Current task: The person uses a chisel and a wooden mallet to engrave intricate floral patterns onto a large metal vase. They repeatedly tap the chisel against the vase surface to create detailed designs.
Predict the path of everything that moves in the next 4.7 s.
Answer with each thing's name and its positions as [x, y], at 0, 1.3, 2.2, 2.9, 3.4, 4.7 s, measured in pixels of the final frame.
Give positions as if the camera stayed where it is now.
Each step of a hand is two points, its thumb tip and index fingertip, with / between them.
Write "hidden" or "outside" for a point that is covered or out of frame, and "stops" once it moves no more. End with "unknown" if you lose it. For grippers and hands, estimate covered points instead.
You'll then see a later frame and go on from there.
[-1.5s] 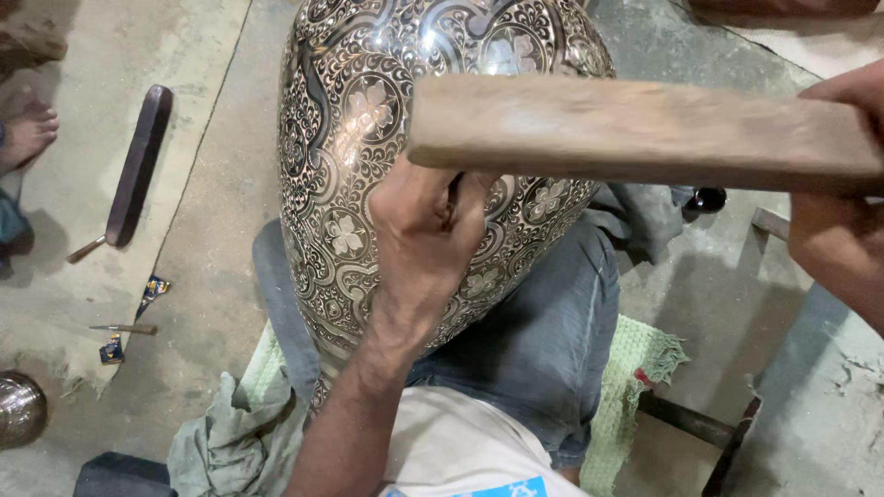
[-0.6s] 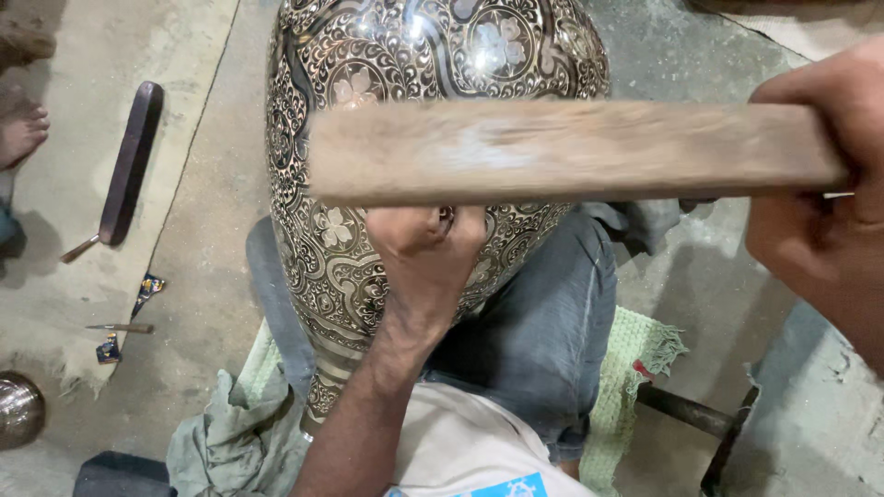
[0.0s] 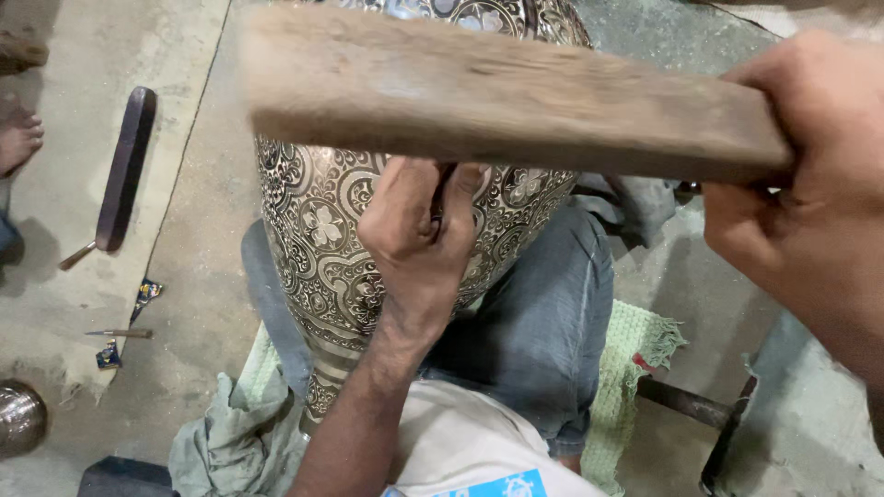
wooden mallet stick: [522, 99] [617, 104] [722, 132] [619, 157] [769, 173] [712, 229]
metal engraving chisel: [441, 191] [488, 145] [528, 147] [534, 168] [540, 179] [539, 201]
left hand: [454, 167]/[451, 167] [505, 168]/[497, 129] [528, 172]/[543, 126] [515, 193]/[541, 157] [517, 197]/[558, 165] [514, 209]/[553, 189]
right hand: [756, 156]/[726, 111] [718, 180]/[722, 154] [688, 210]/[699, 201] [666, 220]/[687, 217] [646, 233]/[668, 231] [610, 275]/[632, 276]

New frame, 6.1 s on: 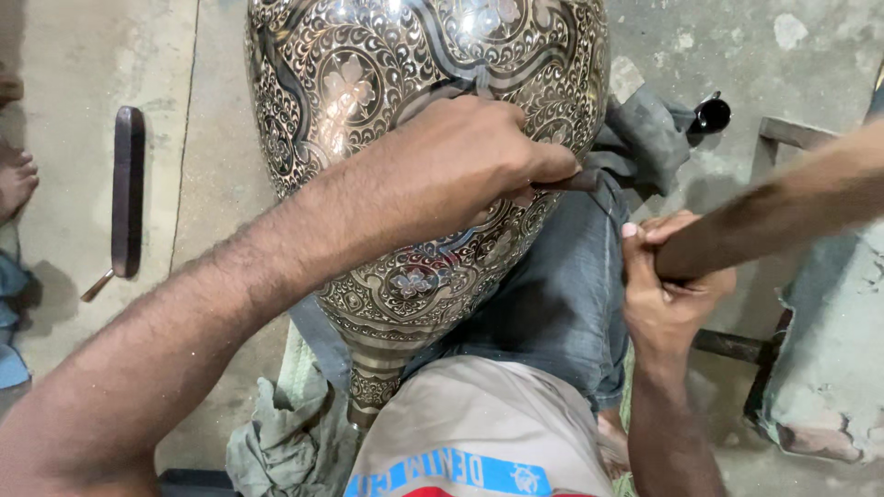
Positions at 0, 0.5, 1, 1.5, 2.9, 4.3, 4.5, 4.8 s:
wooden mallet stick: [780, 204] [668, 245] [793, 45] outside outside [568, 1] [582, 51] [537, 49]
metal engraving chisel: [555, 181] [379, 82] [470, 6] [490, 9] [483, 41] [459, 76] [444, 135] [445, 142]
left hand: [529, 188]/[568, 166] [399, 106]/[366, 36] [472, 41]/outside [477, 51]/outside [467, 77]/[483, 53] [482, 100]/[465, 58] [471, 101]/[469, 69] [462, 104]/[471, 85]
right hand: [629, 224]/[651, 233] [570, 245]/[588, 235] [694, 183]/[721, 126] [784, 89]/outside [766, 52]/outside [729, 61]/outside [736, 67]/outside [737, 73]/outside

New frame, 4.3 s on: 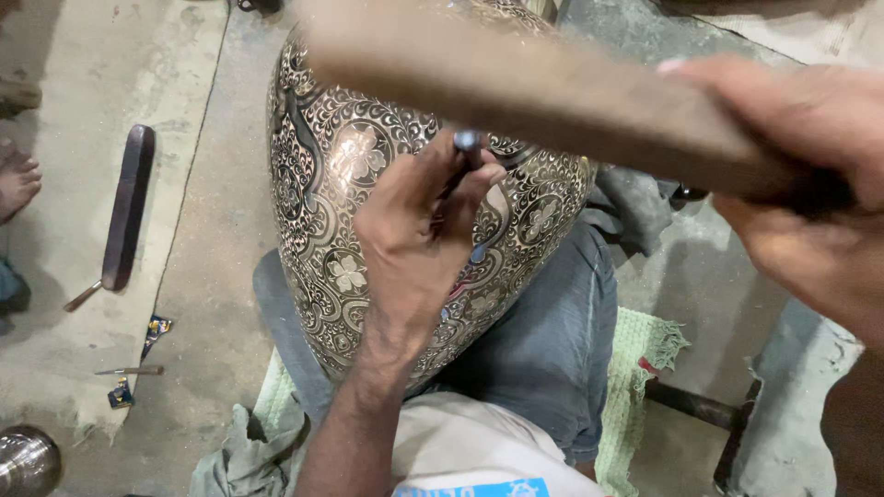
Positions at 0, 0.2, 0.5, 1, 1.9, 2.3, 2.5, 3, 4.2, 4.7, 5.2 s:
wooden mallet stick: [566, 108] [576, 150] [537, 143] [670, 80] [655, 29] [679, 36] [705, 44] [589, 64] [594, 70] [555, 163] [568, 120]
metal engraving chisel: [466, 155] [448, 204] [447, 208] [419, 123] [483, 114] [480, 116] [478, 121] [482, 128] [482, 150] [453, 223] [475, 166]
left hand: [484, 176]/[472, 142] [474, 175]/[475, 150] [465, 175]/[476, 161] [449, 132]/[436, 96] [483, 141]/[480, 80] [490, 146]/[478, 95] [491, 140]/[485, 96] [499, 149]/[489, 119] [502, 170]/[486, 161] [493, 167]/[489, 157] [484, 189]/[485, 168]
right hand: [702, 174]/[667, 73] [708, 179]/[670, 84] [708, 184]/[656, 88] [679, 162]/[712, 96] [736, 117]/[752, 81] [723, 114]/[749, 92] [731, 118]/[751, 83] [724, 118]/[741, 89] [725, 147]/[746, 119] [717, 158]/[730, 137] [721, 167]/[731, 145]

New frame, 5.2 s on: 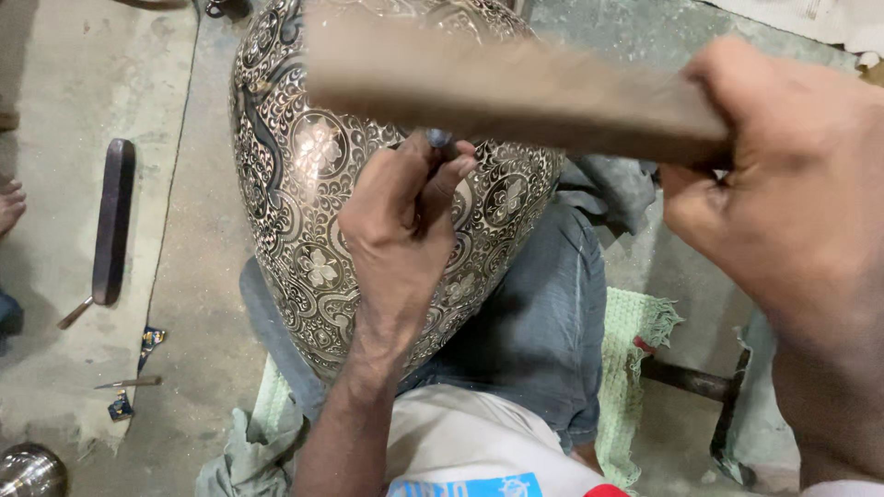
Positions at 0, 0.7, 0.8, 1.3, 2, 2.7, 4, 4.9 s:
wooden mallet stick: [522, 97] [527, 123] [532, 137] [611, 76] [534, 140] [634, 100] [617, 141] [636, 160]
metal engraving chisel: [435, 150] [422, 207] [430, 203] [454, 154] [439, 197] [473, 161] [500, 172] [514, 185]
left hand: [446, 174]/[445, 152] [452, 173]/[452, 170] [458, 170]/[455, 160] [473, 172]/[456, 164] [480, 173]/[469, 141] [486, 177]/[480, 141] [496, 194]/[495, 163] [497, 209]/[512, 172]
right hand: [677, 132]/[682, 108] [693, 149]/[693, 124] [699, 152]/[696, 134] [693, 147]/[707, 131] [673, 154]/[692, 142] [673, 169]/[688, 160] [645, 200]/[671, 194] [624, 235]/[638, 229]

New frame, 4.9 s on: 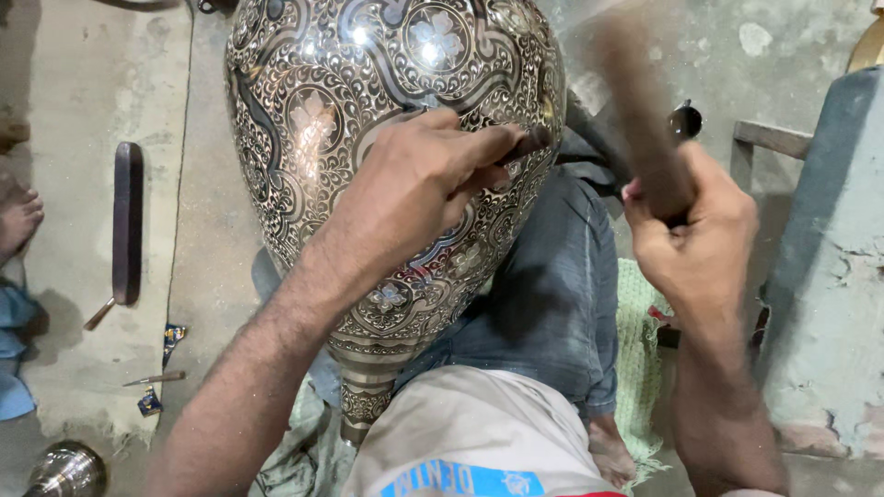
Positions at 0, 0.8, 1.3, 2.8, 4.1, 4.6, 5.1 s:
wooden mallet stick: [639, 117] [705, 134] [621, 178] [575, 221] [699, 150] [733, 145] [676, 143]
metal engraving chisel: [514, 149] [522, 161] [526, 173] [231, 5] [495, 90] [499, 98] [496, 103]
left hand: [499, 175]/[511, 135] [506, 186]/[522, 147] [503, 197]/[514, 169] [287, 44]/outside [495, 103]/[545, 52] [487, 102]/[545, 66] [485, 112]/[539, 83]
right hand: [632, 196]/[645, 189] [622, 212]/[640, 207] [623, 226]/[644, 222] [574, 271]/[579, 254] [644, 259]/[675, 213] [625, 216]/[654, 199] [612, 225]/[634, 214]

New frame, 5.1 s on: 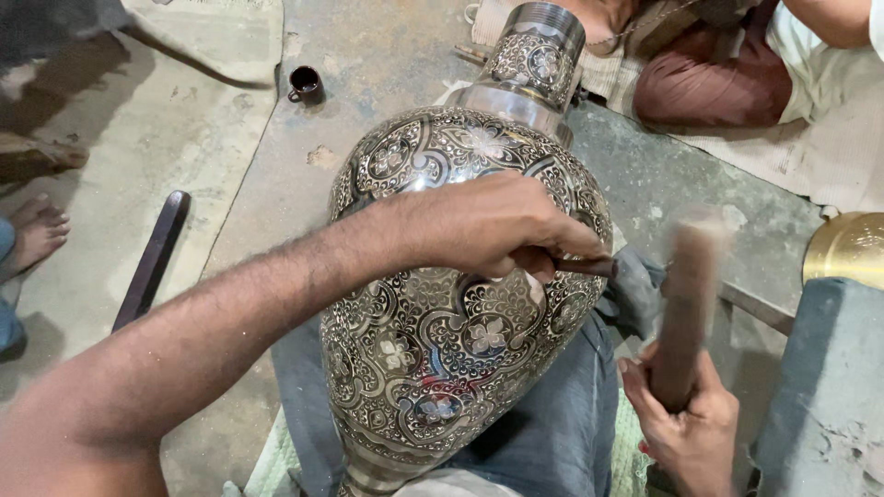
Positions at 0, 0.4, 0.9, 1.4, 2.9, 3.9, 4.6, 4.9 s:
wooden mallet stick: [687, 311] [749, 322] [691, 299] [649, 285] [643, 275] [631, 267] [741, 288] [770, 303]
metal engraving chisel: [566, 265] [567, 263] [564, 264] [563, 263] [548, 263] [535, 264] [509, 261] [517, 242]
left hand: [554, 268]/[605, 261] [557, 276]/[593, 262] [552, 275]/[583, 262] [550, 279]/[587, 265] [536, 284]/[571, 260] [525, 280]/[548, 255] [505, 277]/[542, 246] [512, 250]/[543, 211]
right hand: [626, 368]/[647, 362] [631, 364]/[653, 358] [630, 366]/[650, 356] [628, 360]/[650, 342] [637, 342]/[658, 334] [644, 326]/[664, 310] [644, 306]/[658, 291] [728, 298]/[728, 292]

